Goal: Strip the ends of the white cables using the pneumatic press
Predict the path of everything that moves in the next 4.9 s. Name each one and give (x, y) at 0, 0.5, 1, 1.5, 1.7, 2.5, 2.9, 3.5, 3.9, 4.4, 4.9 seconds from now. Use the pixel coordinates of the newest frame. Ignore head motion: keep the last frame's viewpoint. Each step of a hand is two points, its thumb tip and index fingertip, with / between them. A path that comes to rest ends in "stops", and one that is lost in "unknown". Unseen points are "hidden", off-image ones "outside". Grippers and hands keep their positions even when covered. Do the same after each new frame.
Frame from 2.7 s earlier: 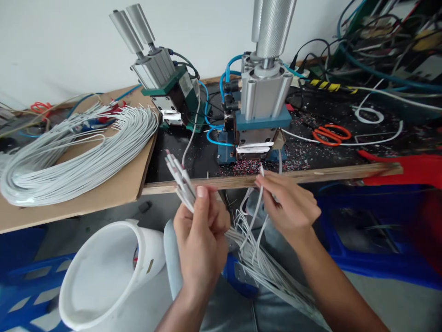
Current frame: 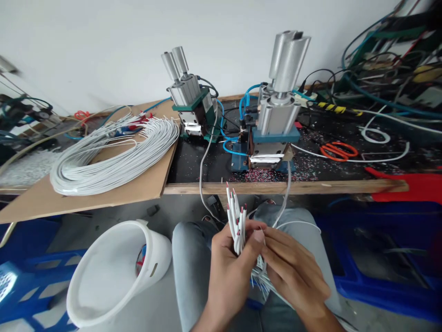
bundle of white cables: (239, 235) (267, 254) (268, 259) (268, 256) (272, 255) (248, 252) (248, 252) (251, 252) (243, 254) (246, 252) (256, 248)
single white cable: hidden (291, 230) (300, 245) (303, 234) (303, 243) hidden hidden hidden hidden hidden hidden
left hand: (259, 232)/(261, 229) (270, 235)/(267, 228) (267, 229)/(269, 239) (264, 245)/(261, 259) (269, 251)/(269, 266) (265, 254)/(268, 259) (265, 253)/(269, 258) (271, 251)/(277, 251) (264, 251)/(265, 252) (262, 257)/(266, 261) (265, 267)/(268, 270)

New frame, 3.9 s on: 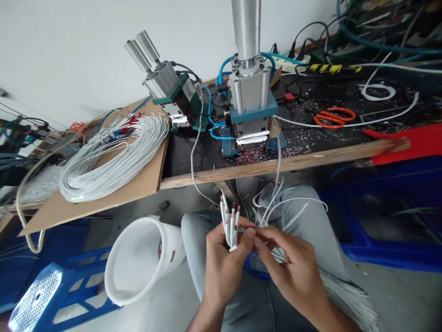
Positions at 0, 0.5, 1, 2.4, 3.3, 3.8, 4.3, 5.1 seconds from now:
bundle of white cables: (233, 234) (236, 232) (247, 227) (244, 229) (245, 228) (239, 208) (234, 195) (230, 204)
single white cable: hidden hidden hidden hidden (254, 223) (259, 172) (254, 170) (255, 171)
left hand: (252, 229)/(254, 230) (251, 235)/(255, 238) (256, 243)/(257, 245) (251, 225)/(250, 231) (248, 203)/(247, 215) (220, 175)/(225, 179) (219, 180)/(223, 183) (217, 191)/(220, 196)
right hand: (257, 243)/(253, 239) (258, 244)/(258, 251) (260, 243)/(263, 254) (257, 233)/(256, 250) (261, 228)/(250, 216) (263, 163)/(254, 150) (257, 151)/(250, 142) (255, 151)/(249, 143)

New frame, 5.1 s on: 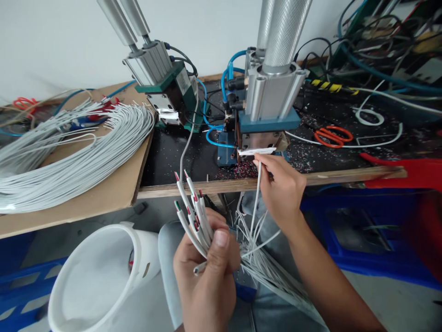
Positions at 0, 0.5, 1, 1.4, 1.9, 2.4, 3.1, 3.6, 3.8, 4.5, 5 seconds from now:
bundle of white cables: (242, 249) (238, 256) (238, 269) (251, 283) (263, 291) (245, 272) (249, 262) (248, 266) (248, 266) (258, 273) (244, 243)
single white cable: (258, 189) (255, 232) (272, 250) (284, 263) (287, 261) hidden hidden hidden hidden hidden hidden
single white cable: hidden hidden hidden hidden hidden hidden hidden hidden hidden (265, 279) (261, 186)
left hand: (222, 227)/(226, 232) (239, 226)/(239, 216) (249, 255)/(247, 242) (249, 252)/(248, 251) (265, 262)/(266, 265) (256, 261)/(256, 261) (254, 271)/(257, 278) (256, 264)/(255, 268) (257, 265)/(255, 267) (257, 229)/(252, 238) (228, 219)/(227, 208)
right hand: (260, 166)/(254, 156) (258, 225)/(250, 218) unknown

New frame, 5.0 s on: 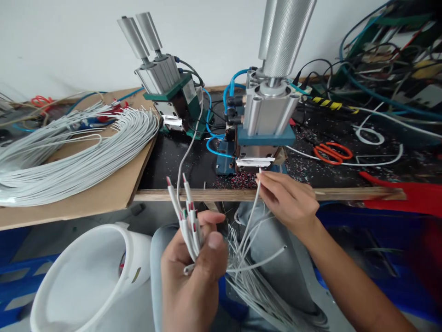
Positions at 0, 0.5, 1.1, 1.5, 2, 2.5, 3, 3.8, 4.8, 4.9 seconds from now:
bundle of white cables: (231, 258) (229, 243) (228, 243) (227, 246) (242, 275) (255, 328) outside (255, 315) (264, 301) (262, 300)
single white cable: (256, 198) (252, 197) (252, 197) (253, 195) (269, 277) (297, 315) (310, 307) (320, 304) (336, 314) (334, 310)
left hand: (217, 231)/(218, 220) (217, 220)/(218, 215) (221, 224)/(222, 219) (215, 229)/(219, 225) (260, 250)/(259, 243) (277, 299)/(269, 280) (274, 292)/(266, 275) (251, 273)/(243, 274) (280, 284)/(269, 277) (278, 282)/(267, 278)
right hand: (263, 189)/(256, 177) (258, 178)/(254, 167) (258, 177)/(253, 168) (258, 177)/(253, 168) (284, 289)/(257, 283) (312, 297)/(302, 300) (323, 270)/(338, 228) (287, 314)/(287, 329) (210, 312)/(202, 303) (201, 314)/(196, 289)

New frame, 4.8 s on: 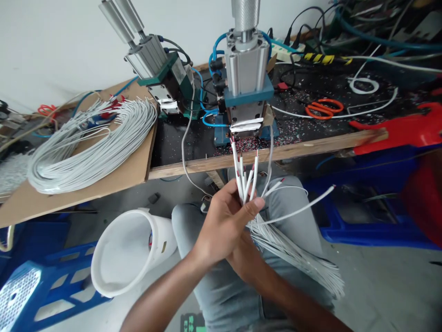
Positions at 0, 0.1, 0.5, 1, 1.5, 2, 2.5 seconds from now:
bundle of white cables: (259, 224) (258, 224) (249, 220) (242, 216) (245, 221) (262, 224) (247, 222)
single white cable: (303, 208) (301, 206) (290, 202) hidden hidden hidden hidden
left hand: (265, 200)/(258, 200) (263, 199)/(256, 200) (248, 202)/(242, 201) (191, 180)/(188, 180) (229, 218)/(227, 219) (278, 227)/(271, 228) (256, 212)/(255, 217)
right hand: (223, 244)/(215, 238) (216, 247)/(210, 231) (262, 218)/(255, 214) (427, 216)/(420, 251) (317, 197)/(323, 205) (277, 216)/(273, 215) (262, 226)/(262, 229)

